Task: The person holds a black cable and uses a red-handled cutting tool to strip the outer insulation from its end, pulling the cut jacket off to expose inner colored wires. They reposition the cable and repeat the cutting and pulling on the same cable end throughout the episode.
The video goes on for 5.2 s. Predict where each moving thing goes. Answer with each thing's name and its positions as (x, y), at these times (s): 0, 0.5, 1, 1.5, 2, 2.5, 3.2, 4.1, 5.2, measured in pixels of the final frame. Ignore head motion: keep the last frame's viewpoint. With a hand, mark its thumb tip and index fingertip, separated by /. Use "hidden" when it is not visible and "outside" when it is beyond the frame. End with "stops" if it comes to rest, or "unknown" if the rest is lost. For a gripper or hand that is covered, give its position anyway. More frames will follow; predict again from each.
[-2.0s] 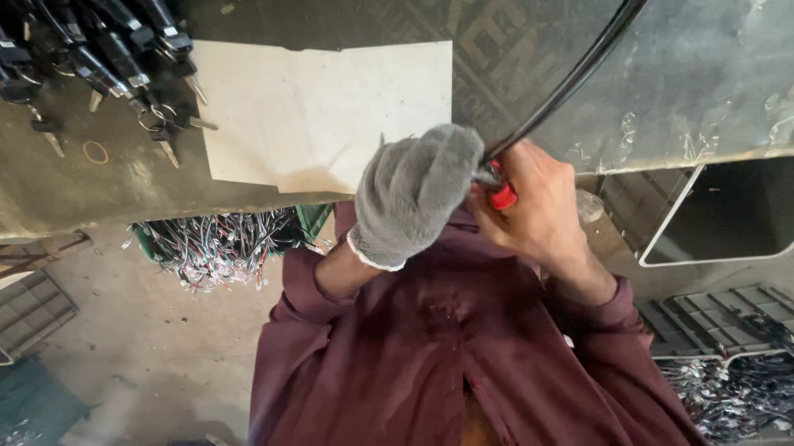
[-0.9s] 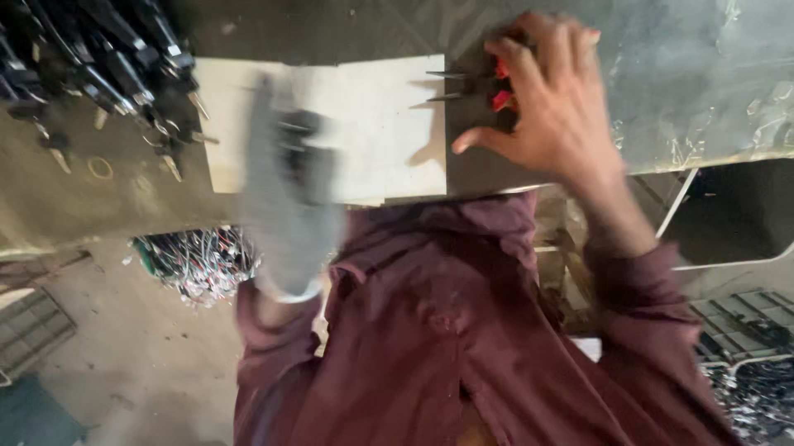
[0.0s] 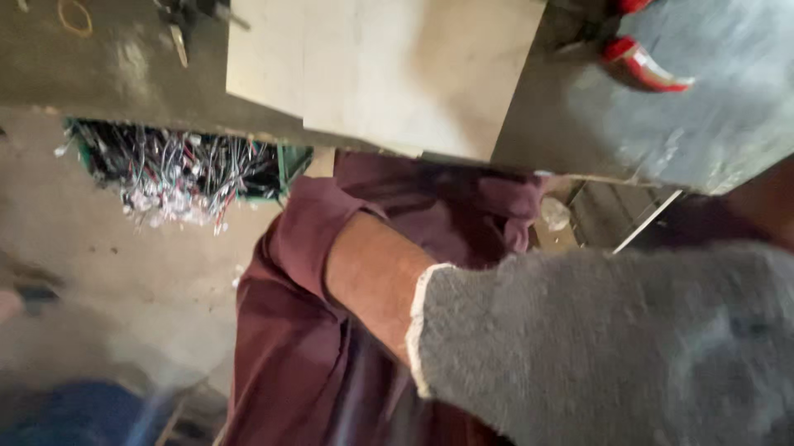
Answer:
red-handled pliers: (617, 31) (617, 31) (617, 31) (617, 31) (617, 31) (617, 31) (617, 31) (617, 31) (569, 132)
key switch with black cable: hidden (707, 189) (475, 80) (681, 236) (470, 77) (439, 79) (483, 54) (501, 7) (607, 101)
left hand: (663, 311)/(686, 206) (550, 141)/(572, 134) (512, 155)/(524, 111) (605, 261)/(621, 253) (532, 113)/(543, 71) (548, 157)/(542, 116) (539, 159)/(564, 112) (496, 96)/(511, 49) (508, 198)/(515, 118)

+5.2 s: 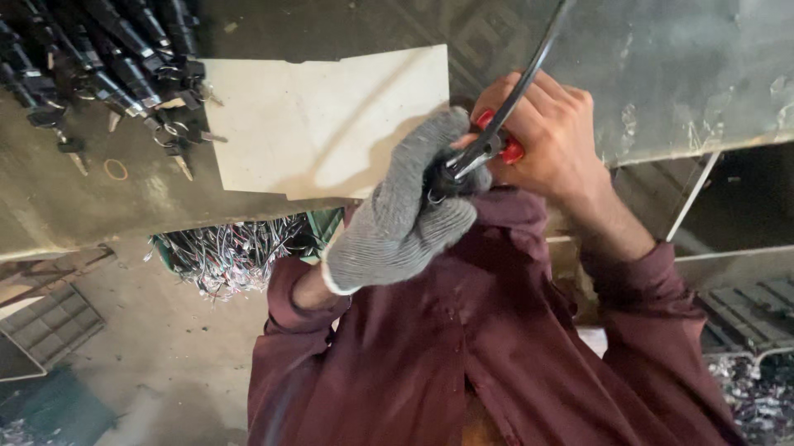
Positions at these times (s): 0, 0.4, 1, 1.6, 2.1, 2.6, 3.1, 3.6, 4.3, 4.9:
red-handled pliers: (496, 139) (502, 154) (489, 168) (484, 145) (507, 72) stops
key switch with black cable: (509, 105) (518, 101) (517, 97) (520, 92) hidden hidden hidden hidden hidden hidden
key switch with black cable: hidden hidden hidden hidden hidden outside (489, 170) (367, 146) (553, 220) (354, 131)
left hand: (453, 214)/(434, 145) (472, 192)/(444, 123) (440, 154)/(447, 112) (457, 156)/(434, 107) (170, 104)/(78, 80) (558, 138)/(536, 48) (481, 175)/(480, 143) (386, 177)/(391, 139) (504, 232)/(512, 202) (441, 161)/(421, 126)
right hand: (459, 137)/(490, 121) (477, 147)/(501, 128) (473, 173)/(491, 147) (477, 151)/(484, 121) unknown

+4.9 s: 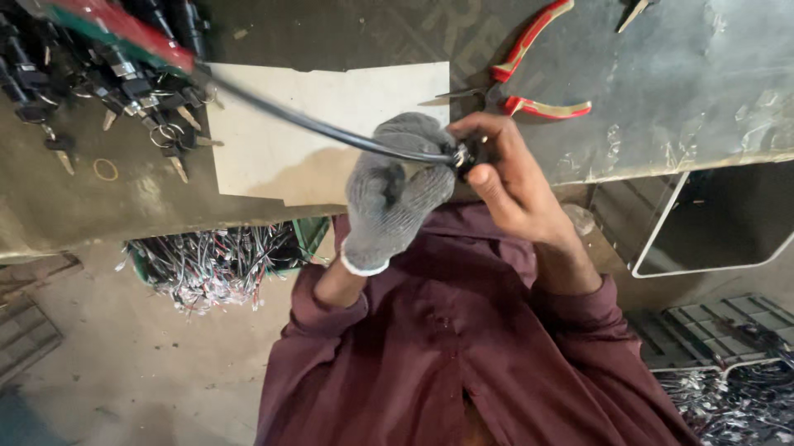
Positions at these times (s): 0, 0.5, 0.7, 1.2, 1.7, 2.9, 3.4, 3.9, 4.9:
red-handled pliers: (509, 89) (509, 89) (509, 89) (509, 89) (509, 89) (502, 99) (511, 151) (510, 153) (510, 180)
key switch with black cable: (360, 141) (354, 148) (344, 147) (361, 131) (384, 111) (448, 77) (548, 130) (508, 114) (521, 123)
left hand: (446, 173)/(428, 138) (463, 181)/(451, 155) (459, 176)/(438, 157) (450, 155)/(419, 114) (461, 171)/(435, 132) (428, 153)/(442, 134) (452, 196)/(470, 154) (468, 208)/(452, 136) (457, 186)/(450, 134)
right hand: (474, 174)/(466, 141) (477, 170)/(473, 133) (464, 170)/(477, 131) (481, 150)/(471, 128) (473, 170)/(459, 168) (490, 132)/(518, 64) (463, 151)/(491, 127) (484, 153)/(502, 135) (476, 177)/(501, 166)

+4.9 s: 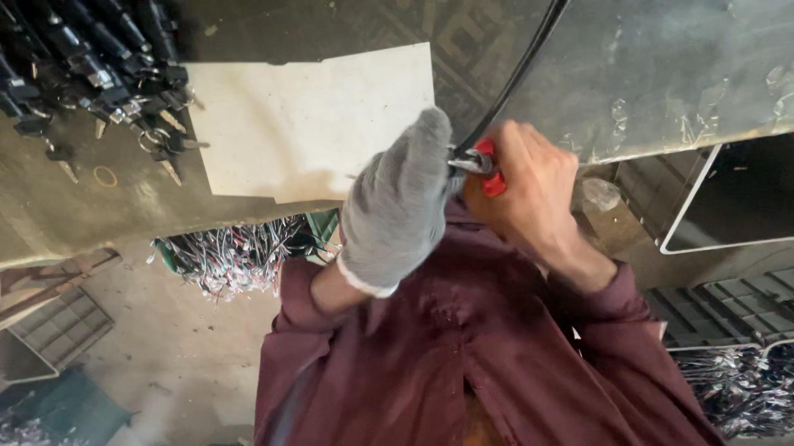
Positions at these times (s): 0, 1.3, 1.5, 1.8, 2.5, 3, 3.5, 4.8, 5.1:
red-handled pliers: (489, 166) (521, 57) stops
key switch with black cable: (502, 102) (119, 50) stops
key switch with black cable: hidden hidden (760, 7) (569, 60) (402, 175) (591, 245) (391, 94) (367, 116) (368, 111)
left hand: (445, 172)/(428, 119) (442, 113)/(432, 44) (553, 152)/(527, 40) (534, 127)/(528, 68) (337, 222)/(367, 169) (559, 293)/(554, 215) (404, 186)/(420, 143) (437, 166)/(422, 132) (439, 165)/(428, 122)
right hand: (469, 159)/(495, 146) outside outside outside (413, 200)/(418, 178) (761, 314)/(691, 276) (461, 151)/(451, 113) (448, 167)/(452, 126) (453, 161)/(450, 126)

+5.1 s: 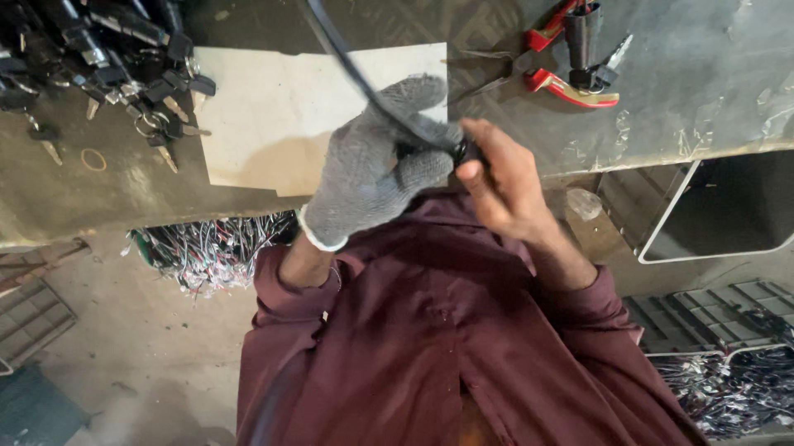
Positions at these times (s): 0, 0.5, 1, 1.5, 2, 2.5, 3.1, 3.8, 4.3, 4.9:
red-handled pliers: (537, 62) (537, 62) (537, 62) (554, 34) (492, 137) (491, 148) (505, 162) (499, 168) (488, 124) (527, 63)
key switch with black cable: (378, 105) (392, 98) (435, 83) (438, 75) (540, 103) (500, 100) (515, 103) (552, 154) (402, 154) hidden
left hand: (449, 164)/(442, 119) (463, 185)/(469, 141) (461, 187)/(467, 167) (420, 133)/(428, 115) (430, 174)/(448, 160) (464, 199)/(432, 125) (435, 171)/(438, 125) (476, 236)/(468, 144) (418, 158)/(387, 92) (522, 154)/(487, 56)
right hand: (461, 161)/(458, 126) (464, 170)/(450, 155) (465, 177)/(457, 127) (544, 77)/(590, 4) (479, 127)/(494, 117) (479, 146)/(484, 121) (496, 164)/(513, 150) (433, 158)/(474, 144) (456, 140)/(496, 94) (601, 32)/(601, 39)

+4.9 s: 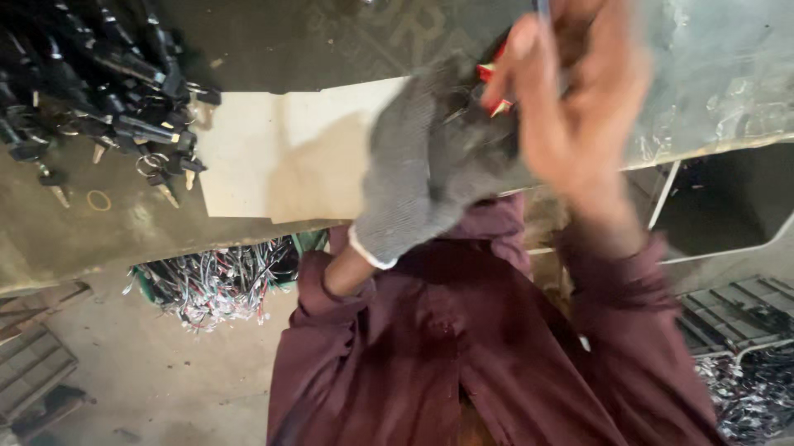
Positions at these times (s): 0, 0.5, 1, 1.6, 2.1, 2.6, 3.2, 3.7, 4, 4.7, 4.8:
key switch with black cable: (543, 37) (527, 106) (373, 204) (334, 164) (563, 213) (356, 194) (315, 175) (359, 117) (324, 140) (360, 96) (371, 100)
left hand: (494, 166)/(452, 81) (460, 189)/(473, 162) (369, 176)/(385, 160) (365, 214)/(374, 191) (481, 266)/(498, 227) (430, 185)/(408, 145) (442, 191)/(424, 160) (440, 188)/(425, 155) (429, 194)/(438, 168) (393, 159)/(393, 118) (383, 155)/(390, 127)
right hand: (551, 54)/(552, 60) (525, 116)/(494, 136) (363, 250)/(348, 239) (461, 193)/(457, 147) (708, 172)/(722, 126) (454, 175)/(449, 137) (442, 181)/(440, 149) (453, 174)/(444, 174) (429, 176)/(411, 165) (398, 214)/(425, 124) (443, 153)/(476, 55)

